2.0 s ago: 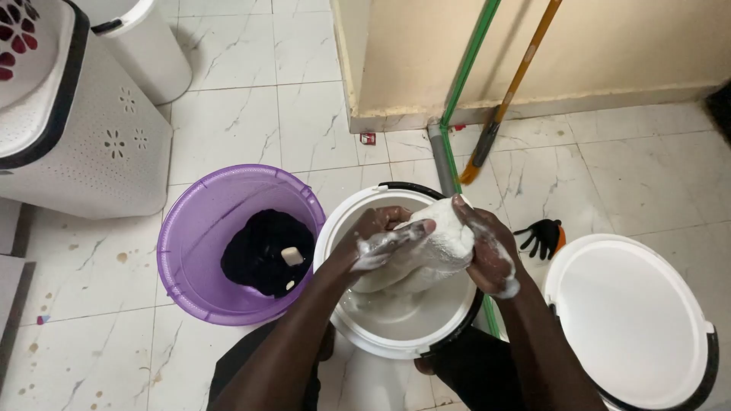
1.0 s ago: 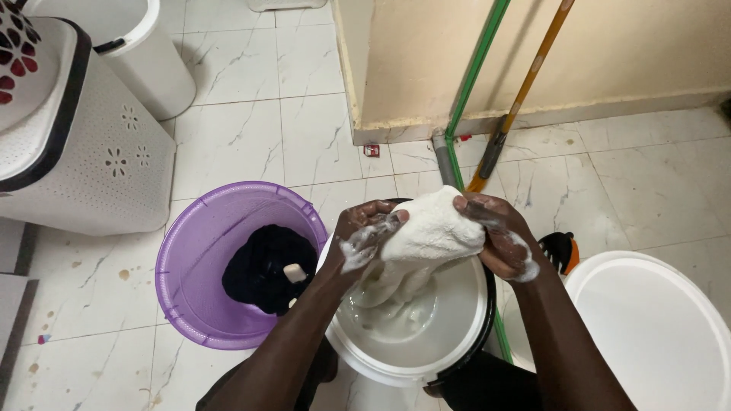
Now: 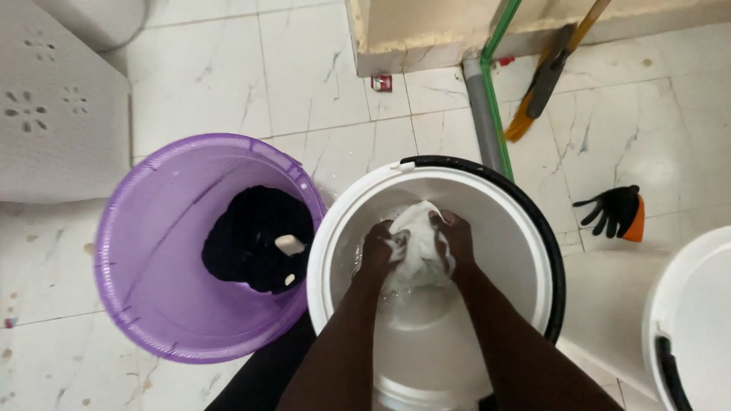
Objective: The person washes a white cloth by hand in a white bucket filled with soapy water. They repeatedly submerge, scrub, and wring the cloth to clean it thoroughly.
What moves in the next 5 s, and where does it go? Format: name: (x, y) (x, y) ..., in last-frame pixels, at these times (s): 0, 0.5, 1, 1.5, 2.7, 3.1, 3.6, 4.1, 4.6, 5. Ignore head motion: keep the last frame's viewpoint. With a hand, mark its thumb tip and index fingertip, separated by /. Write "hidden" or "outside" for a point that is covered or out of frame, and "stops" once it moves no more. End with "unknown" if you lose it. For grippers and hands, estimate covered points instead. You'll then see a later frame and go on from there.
white cloth: (417, 242) (412, 254) (427, 236) (437, 244) (420, 234) (402, 226) (413, 226) (417, 229) (423, 238) (433, 235)
left hand: (409, 238)/(393, 226) (399, 233)/(395, 239) (404, 209)/(406, 242) (428, 216)/(424, 247) (415, 209)/(423, 204) (397, 194)/(406, 184) (385, 193)/(391, 186) (398, 200)/(400, 190) (417, 201)/(421, 195) (421, 233)/(415, 242)
right hand: (429, 214)/(430, 217) (422, 222)/(433, 231) (436, 208)/(434, 217) (447, 198)/(442, 210) (436, 194)/(422, 204) (428, 221)/(426, 226) (450, 188)/(432, 188) (456, 187)/(441, 192) (423, 207)/(416, 219) (456, 192)/(447, 198)

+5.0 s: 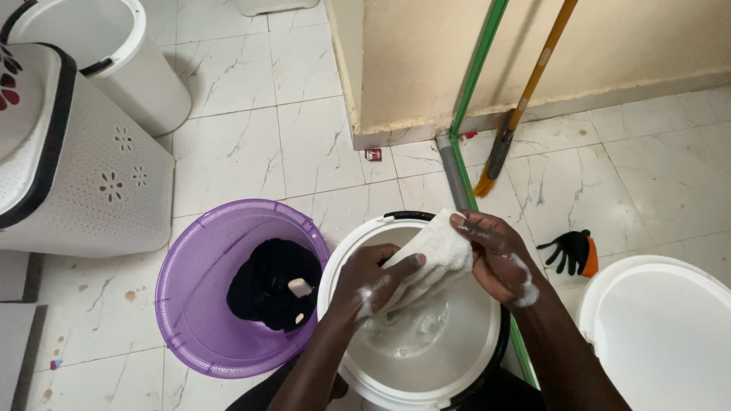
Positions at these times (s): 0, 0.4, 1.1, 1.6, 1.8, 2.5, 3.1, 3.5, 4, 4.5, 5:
white cloth: (432, 260) (431, 267) (420, 292) (422, 270) (358, 300) (418, 278) (364, 303) (413, 320) (359, 306) (361, 299) (367, 297)
left hand: (420, 259)/(416, 267) (420, 239)/(427, 262) (416, 263)/(428, 284) (417, 239)/(425, 269) (408, 253)/(420, 274) (409, 249)/(426, 264) (427, 265)/(433, 292) (410, 246)/(425, 263) (412, 255)/(425, 268) (411, 249)/(426, 267) (406, 249)/(424, 269)
right hand: (452, 218)/(443, 223) (428, 219)/(433, 236) (424, 223)/(436, 271) (436, 198)/(440, 244) (390, 250)/(390, 278) (414, 215)/(425, 265) (431, 227)/(437, 277) (407, 228)/(420, 280) (387, 251)/(395, 310) (409, 226)/(411, 283) (416, 225)/(415, 267)

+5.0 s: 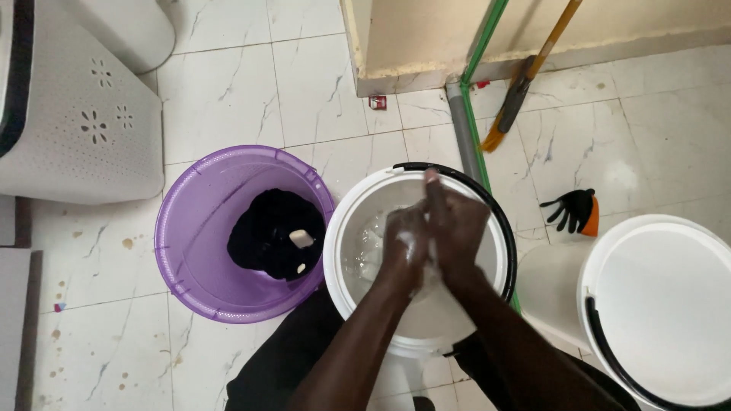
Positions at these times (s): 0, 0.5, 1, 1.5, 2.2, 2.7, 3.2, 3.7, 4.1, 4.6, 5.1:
white cloth: (373, 253) (373, 256) (373, 258) (367, 261) (362, 259) (366, 260) (373, 256) (376, 261) (419, 223) (414, 215) (422, 213)
left hand: (413, 205)/(431, 226) (418, 196)/(432, 211) (437, 204)/(457, 221) (434, 203)/(449, 234) (421, 211)/(436, 236) (418, 211)/(436, 231) (427, 208)/(444, 228) (422, 200)/(448, 222) (410, 177)/(425, 185) (418, 171)/(437, 180) (399, 163)/(415, 171)
right hand: (429, 179)/(426, 223) (446, 162)/(446, 219) (432, 164)/(434, 219) (431, 174)/(430, 225) (427, 186)/(422, 239) (425, 187)/(424, 245) (452, 167)/(446, 221) (449, 171)/(450, 224) (430, 187)/(428, 192) (431, 186)/(414, 198) (446, 191)/(430, 193)

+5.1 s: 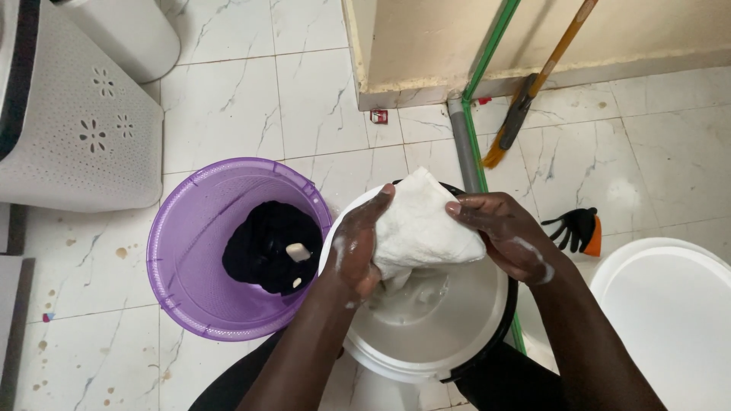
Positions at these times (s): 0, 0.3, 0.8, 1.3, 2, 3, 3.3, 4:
white cloth: (423, 231) (429, 227) (434, 224) (457, 219) (425, 246) (416, 257) (426, 246) (452, 223)
left hand: (400, 181)/(417, 188) (402, 177)/(418, 189) (416, 173)/(431, 184) (457, 249)/(448, 237) (434, 198)/(436, 223) (404, 211)/(419, 229) (409, 214)/(416, 225) (414, 218)/(415, 227)
right hand: (449, 208)/(432, 210) (453, 196)/(434, 200) (471, 190)/(446, 189) (484, 173)/(451, 171) (451, 230)/(432, 230) (414, 216)/(431, 254) (444, 205)/(436, 213) (464, 212)/(488, 185)

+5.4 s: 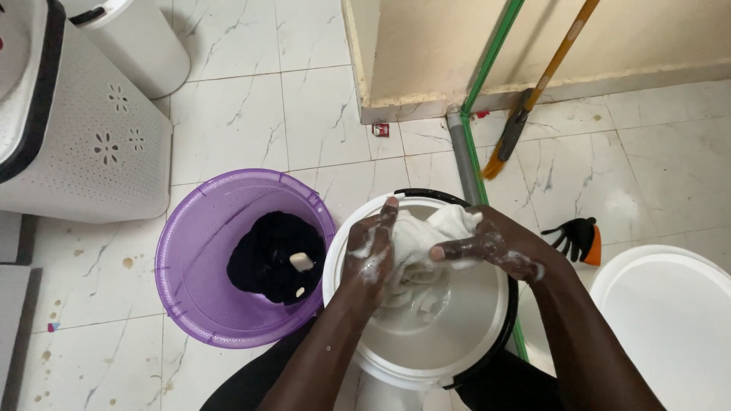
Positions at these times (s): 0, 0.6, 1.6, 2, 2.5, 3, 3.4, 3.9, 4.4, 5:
white cloth: (420, 249) (466, 221) (419, 272) (431, 259) (461, 264) (466, 271) (460, 255) (429, 238) (438, 233) (444, 239)
left hand: (388, 223)/(393, 212) (415, 230)/(422, 237) (401, 293)/(414, 249) (428, 240)/(428, 235) (416, 229)/(421, 256) (454, 258)/(440, 281) (472, 233)/(466, 236) (427, 189)/(438, 202) (426, 202)/(444, 209) (450, 212)/(448, 216)
right hand: (429, 231)/(429, 223) (511, 161)/(496, 160) (404, 227)/(415, 247) (459, 212)/(450, 219) (515, 205)/(500, 218) (479, 191)/(462, 211) (483, 185)/(471, 209) (441, 220)/(429, 216) (464, 187)/(450, 193) (470, 185)/(457, 196)

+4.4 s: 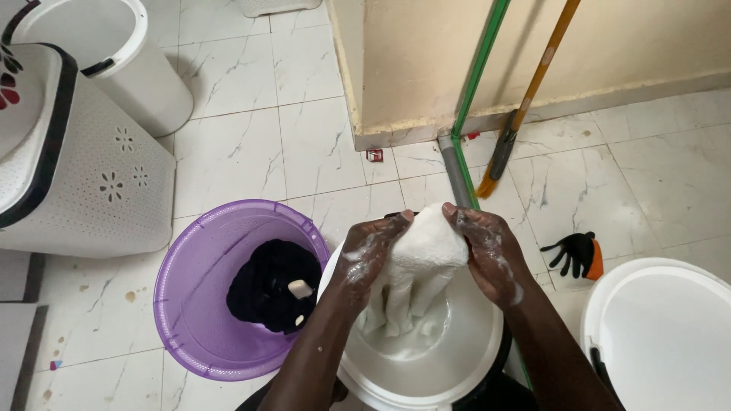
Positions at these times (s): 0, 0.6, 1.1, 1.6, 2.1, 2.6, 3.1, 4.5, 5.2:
left hand: (406, 228)/(426, 233) (432, 236)/(432, 240) (421, 246)/(431, 237) (410, 234)/(422, 231) (411, 231)/(420, 233) (394, 230)/(414, 234) (408, 229)/(420, 233) (423, 222)/(433, 238) (408, 221)/(415, 225)
right hand: (447, 210)/(434, 217) (453, 209)/(442, 219) (453, 207)/(442, 216) (453, 209)/(445, 216) (453, 208)/(445, 216) (447, 207)/(438, 212) (440, 205)/(432, 213) (427, 206)/(417, 216) (462, 205)/(452, 216)

